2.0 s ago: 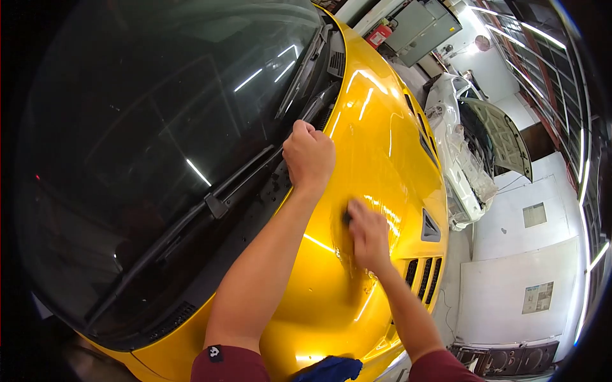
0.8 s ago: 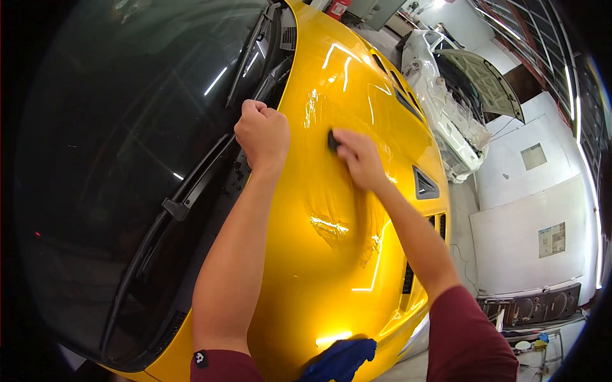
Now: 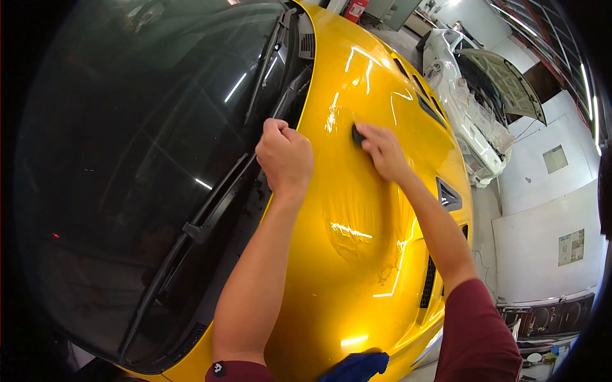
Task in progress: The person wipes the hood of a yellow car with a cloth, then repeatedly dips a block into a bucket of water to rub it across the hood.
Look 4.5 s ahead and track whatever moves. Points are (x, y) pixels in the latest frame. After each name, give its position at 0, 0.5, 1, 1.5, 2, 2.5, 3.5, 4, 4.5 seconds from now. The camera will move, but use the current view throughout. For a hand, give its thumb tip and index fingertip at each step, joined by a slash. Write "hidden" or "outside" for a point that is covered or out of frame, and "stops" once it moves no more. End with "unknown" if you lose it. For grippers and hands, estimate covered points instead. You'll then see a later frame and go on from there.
black sanding block wrapped in sandpaper: (358, 135) (354, 124) (391, 156) (405, 155) (367, 121) (347, 118) (341, 191) (350, 228) (369, 175)
right hand: (366, 150)/(360, 134) (361, 134)/(356, 119) (386, 155)/(392, 148) (396, 153)/(401, 156) (369, 130)/(376, 129) (339, 118)/(349, 115) (337, 206)/(344, 185) (350, 244)/(350, 221) (371, 185)/(369, 165)

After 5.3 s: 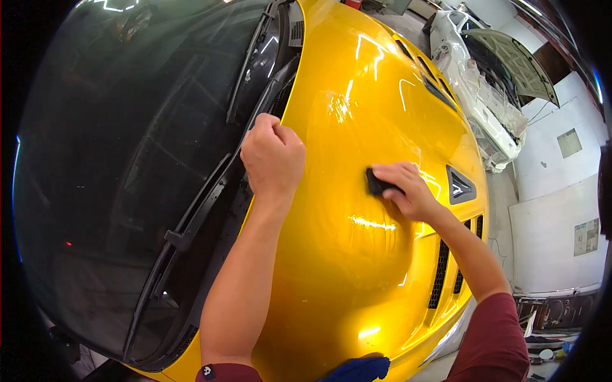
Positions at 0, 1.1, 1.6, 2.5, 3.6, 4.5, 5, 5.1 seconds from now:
black sanding block wrapped in sandpaper: (379, 181) (366, 235) (362, 236) (381, 221) (406, 148) (381, 126) (339, 103) (337, 125)
right hand: (386, 190)/(378, 172) (382, 243)/(368, 231) (374, 251)/(366, 236) (373, 239)/(390, 219) (407, 157)/(409, 142) (387, 138)/(384, 121) (348, 119)/(343, 101) (347, 140)/(341, 120)

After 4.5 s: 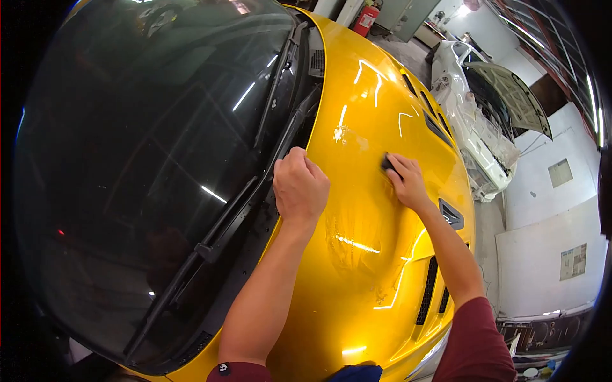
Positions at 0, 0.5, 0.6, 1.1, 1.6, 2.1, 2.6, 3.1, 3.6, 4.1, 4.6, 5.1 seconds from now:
black sanding block wrapped in sandpaper: (387, 163) (354, 140) (351, 160) (337, 198) (341, 266) (357, 281) (359, 276) (358, 210) (343, 260) (353, 261) (359, 248) (369, 251)
left hand: (306, 159)/(305, 159) (306, 158)/(305, 158) (305, 159)/(305, 159) (296, 156)/(297, 156) (294, 154)/(295, 153) (296, 158)/(296, 154) (298, 158)/(298, 155) (295, 156)/(297, 153) (295, 154)/(296, 151) (298, 154)/(298, 150) (300, 155)/(300, 151) (304, 155)/(302, 150)
right hand: (391, 174)/(390, 159) (361, 155)/(358, 139) (359, 175)/(355, 156) (345, 211)/(341, 190) (350, 278)/(343, 260) (364, 290)/(359, 273) (367, 286)/(362, 269) (367, 224)/(361, 204) (355, 271)/(346, 255) (363, 275)/(357, 256) (365, 264)/(368, 243) (368, 260)/(379, 245)

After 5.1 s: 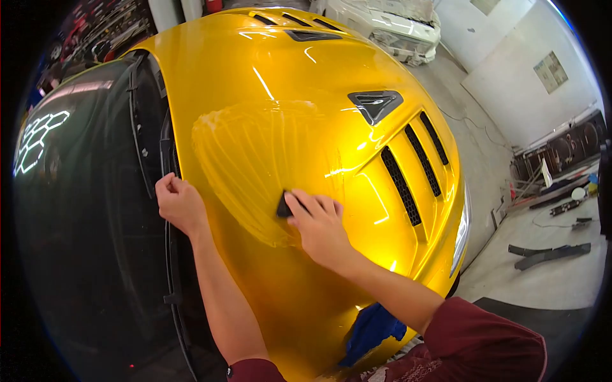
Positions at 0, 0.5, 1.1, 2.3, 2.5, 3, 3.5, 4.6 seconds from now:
black sanding block wrapped in sandpaper: (287, 204) (306, 208) (294, 133) (312, 120) (322, 133) (259, 111) (230, 119) (297, 231)
right hand: (293, 212)/(291, 193) (310, 213)/(308, 193) (301, 143)/(297, 127) (314, 130)/(316, 116) (326, 142)/(327, 129) (272, 116)/(262, 104) (240, 121)/(226, 112) (308, 228)/(284, 226)

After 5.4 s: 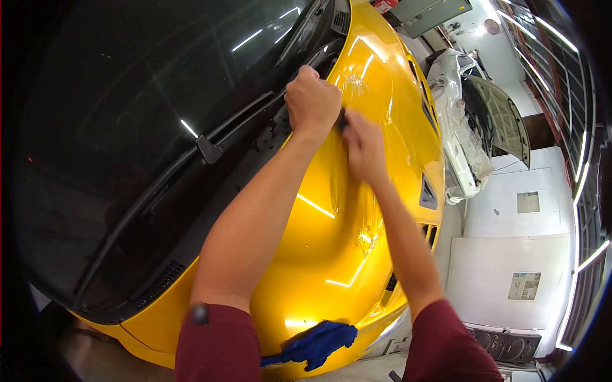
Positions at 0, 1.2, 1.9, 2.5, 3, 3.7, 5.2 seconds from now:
black sanding block wrapped in sandpaper: (342, 120) (356, 195) (346, 206) (382, 181) (402, 159) (392, 183) (370, 98)
right hand: (347, 136)/(348, 114) (360, 210)/(360, 188) (348, 223)/(353, 198) (377, 196)/(387, 180) (400, 168)/(405, 157) (393, 190)/(396, 174) (377, 109)/(374, 94)

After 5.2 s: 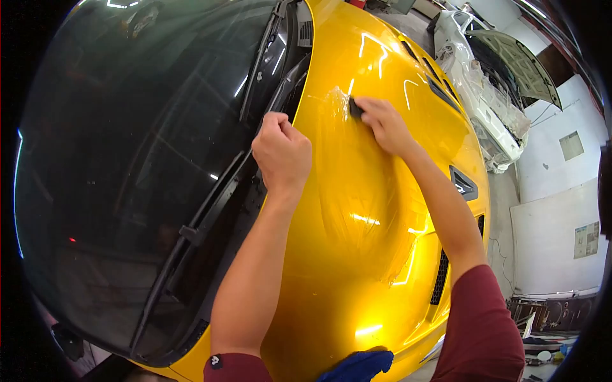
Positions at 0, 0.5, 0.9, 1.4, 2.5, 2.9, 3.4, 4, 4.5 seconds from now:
black sanding block wrapped in sandpaper: (356, 109) (359, 129) (365, 185) (418, 290) outside outside outside outside outside
left hand: (283, 123)/(285, 120) (284, 124)/(284, 120) (280, 125)/(282, 121) (290, 123)/(290, 119) outside outside outside outside outside
right hand: (368, 119)/(358, 103) (370, 138)/(362, 122) (378, 197)/(365, 182) (418, 303)/(421, 284) outside outside outside outside outside

